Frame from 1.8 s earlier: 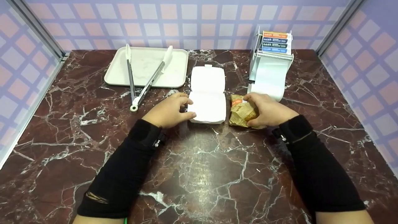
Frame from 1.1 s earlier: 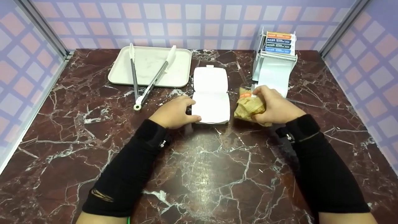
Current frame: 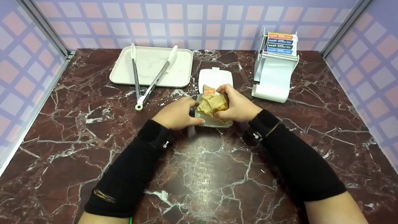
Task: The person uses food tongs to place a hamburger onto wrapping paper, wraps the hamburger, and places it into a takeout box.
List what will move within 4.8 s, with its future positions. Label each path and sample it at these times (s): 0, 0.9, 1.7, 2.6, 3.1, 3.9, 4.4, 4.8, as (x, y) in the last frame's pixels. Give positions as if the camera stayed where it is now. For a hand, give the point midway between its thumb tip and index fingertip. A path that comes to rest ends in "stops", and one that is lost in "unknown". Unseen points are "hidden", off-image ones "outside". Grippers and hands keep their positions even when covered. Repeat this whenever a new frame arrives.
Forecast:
hamburger wrapped in yellow-brown paper: (213, 103) (210, 110) (211, 113) (213, 114) (215, 114) (217, 115) stops
left hand: (200, 111) (201, 110) (205, 112) (212, 105) (214, 107) (216, 111) (215, 111) unknown
right hand: (214, 102) (214, 109) (212, 110) (221, 111) (220, 112) (221, 109) (230, 80) (228, 78)

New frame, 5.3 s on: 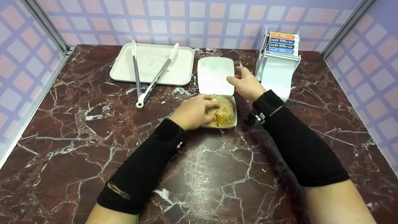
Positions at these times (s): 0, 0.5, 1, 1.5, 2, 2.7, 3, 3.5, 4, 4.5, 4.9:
white and green clamshell takeout box: (217, 95) (217, 94) (218, 95) (219, 97) (219, 102) (220, 105) stops
left hand: (216, 109) (216, 109) (216, 108) (198, 83) (207, 83) (208, 99) (208, 104) (212, 108) stops
right hand: (230, 71) (230, 63) (233, 69) (235, 76) (235, 85) (230, 103) (227, 104) stops

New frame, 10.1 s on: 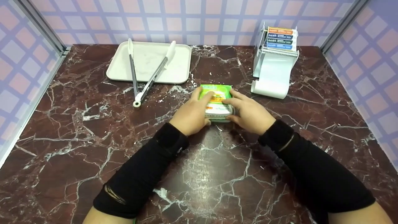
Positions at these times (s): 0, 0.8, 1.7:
right hand: (223, 109) (223, 99) (224, 98)

